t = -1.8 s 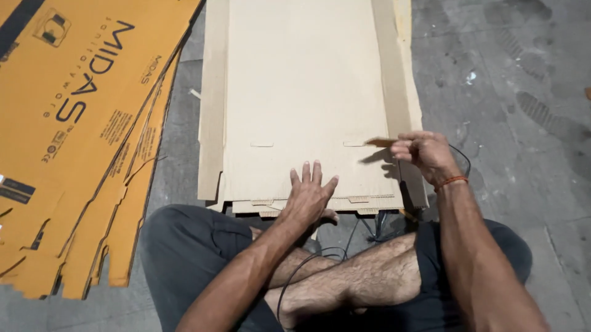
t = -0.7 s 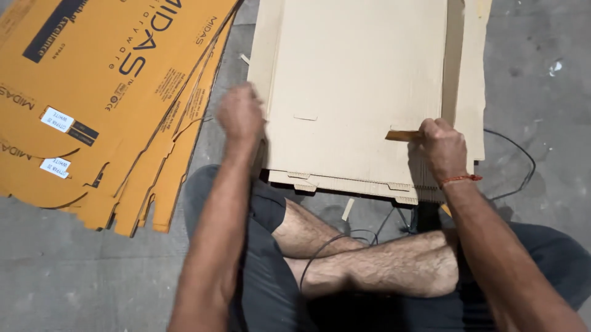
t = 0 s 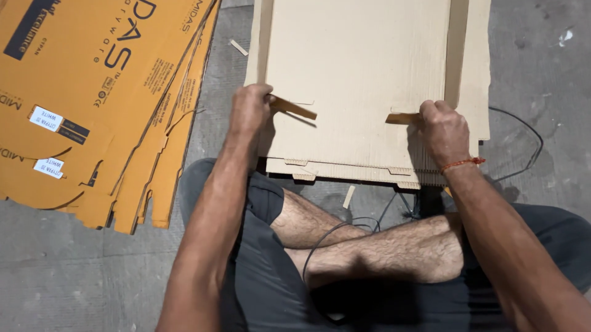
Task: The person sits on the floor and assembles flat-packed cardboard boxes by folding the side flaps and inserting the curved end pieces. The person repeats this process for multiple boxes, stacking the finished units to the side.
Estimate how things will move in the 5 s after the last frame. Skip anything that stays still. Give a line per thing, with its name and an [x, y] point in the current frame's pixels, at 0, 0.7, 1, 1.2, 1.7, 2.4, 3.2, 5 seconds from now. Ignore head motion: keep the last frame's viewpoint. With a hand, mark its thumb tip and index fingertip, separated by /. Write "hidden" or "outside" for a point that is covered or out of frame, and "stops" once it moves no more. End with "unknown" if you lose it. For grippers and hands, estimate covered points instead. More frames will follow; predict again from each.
beige and orange cardboard box: [358, 55] [355, 59] [357, 62] [356, 65] [354, 65] [360, 63] [358, 55] outside
left hand: [269, 96]/[271, 86] [266, 87]/[268, 89] [271, 94]/[271, 89] [269, 89]/[271, 91] [292, 100]/[281, 93] [313, 157]/[279, 125] [301, 161]/[283, 123] [346, 130]/[344, 103]
right hand: [419, 121]/[426, 117] [403, 169]/[419, 111] [407, 170]/[421, 115] [400, 157]/[428, 125] [417, 145]/[425, 130] [423, 142]/[437, 144] [424, 147]/[434, 135] [393, 131]/[401, 131]

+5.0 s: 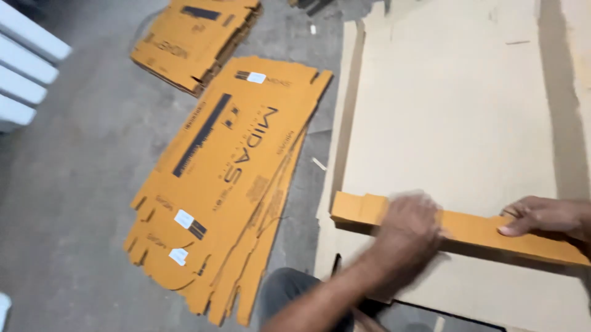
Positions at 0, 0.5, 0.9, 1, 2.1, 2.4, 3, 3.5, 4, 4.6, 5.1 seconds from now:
beige and orange cardboard box: [452, 106] [468, 107] [479, 125] [483, 121] [450, 106] [453, 106] [448, 109] [450, 114] [454, 118] [473, 128] [467, 129]
left hand: [432, 233]/[427, 206] [484, 235]/[476, 229] unknown
right hand: [497, 231]/[510, 231] [450, 230]/[463, 220] [474, 183]/[474, 185] [481, 179]/[479, 184] [522, 235]/[522, 224] [518, 243]/[519, 233] [505, 243]/[506, 235] [513, 246]/[513, 237] [519, 243]/[525, 234] [550, 243]/[550, 241] [541, 247]/[550, 240]

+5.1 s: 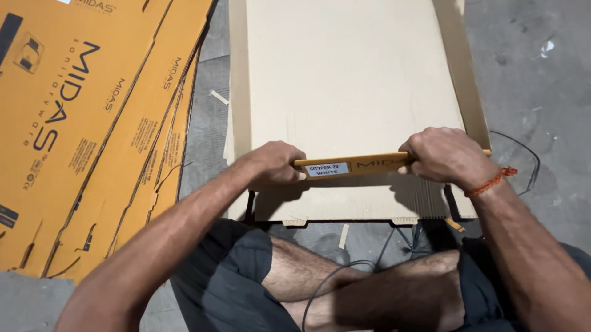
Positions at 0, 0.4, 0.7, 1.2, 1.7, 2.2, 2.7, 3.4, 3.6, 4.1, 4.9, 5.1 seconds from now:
beige and orange cardboard box: [351, 60] [349, 60] [348, 62] [348, 62] [350, 47] [344, 56] [343, 58] [344, 54] [341, 55] [349, 55] [351, 60] [360, 61]
left hand: [301, 176]/[302, 167] [305, 177]/[306, 167] [310, 171]/[300, 168] [304, 177]/[295, 164] [276, 178]/[281, 167] [328, 172]/[329, 169] [342, 174]/[344, 170] [278, 168]/[281, 168] [268, 172]/[269, 171] [262, 174]/[265, 172] [256, 180]/[263, 173] [267, 170]/[269, 170]
right hand: [406, 167]/[413, 160] [412, 170]/[416, 158] [412, 169]/[413, 156] [413, 164]/[412, 155] [407, 175]/[408, 163] [355, 183]/[358, 176] [355, 180]/[354, 169] [361, 183]/[350, 164] [360, 181]/[350, 165] [364, 182]/[354, 170] [367, 188]/[358, 168] [366, 184]/[361, 171]

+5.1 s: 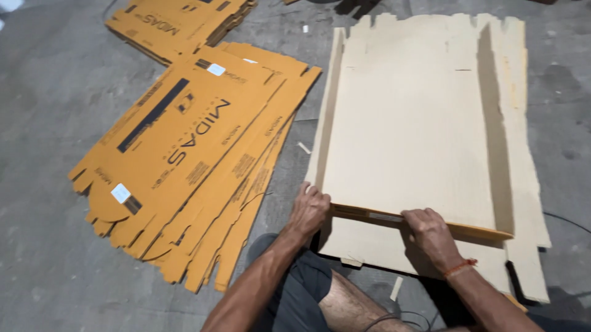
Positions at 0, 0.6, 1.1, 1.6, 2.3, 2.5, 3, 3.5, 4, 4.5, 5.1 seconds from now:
beige and orange cardboard box: [408, 127] [410, 132] [404, 124] [402, 123] [399, 120] [399, 120] [400, 125] [393, 126] [415, 140] [396, 150] [405, 131]
left hand: [322, 203]/[323, 202] outside [323, 205]/[332, 192] [326, 204]/[326, 205] [340, 206]/[342, 205] [346, 211]/[344, 205] [346, 224]/[342, 211] [515, 193]/[491, 162] [340, 189]/[339, 177] [392, 257]/[405, 239] [304, 160]/[296, 144]
right hand: [407, 228]/[403, 215] [414, 237]/[407, 213] [409, 232]/[402, 211] [409, 225]/[405, 216] [461, 231]/[462, 224] [465, 233]/[459, 222] [457, 241]/[451, 229] outside [421, 192]/[436, 215] [462, 203]/[480, 191] [468, 222]/[492, 198]

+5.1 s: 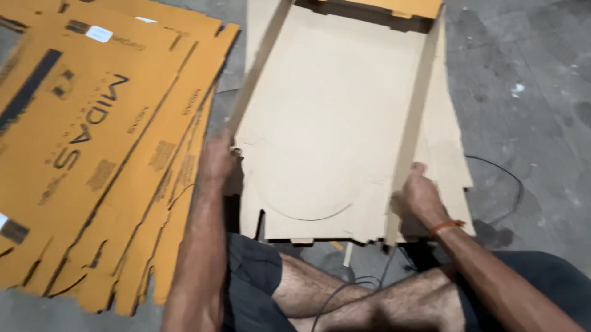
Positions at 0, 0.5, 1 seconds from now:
beige and orange cardboard box: [337, 106] [340, 94] [332, 98]
left hand: [235, 148]/[224, 131] [248, 176]/[250, 173] [244, 177]/[248, 169]
right hand: [402, 190]/[421, 164] [438, 173]/[438, 170] [427, 179]/[425, 169]

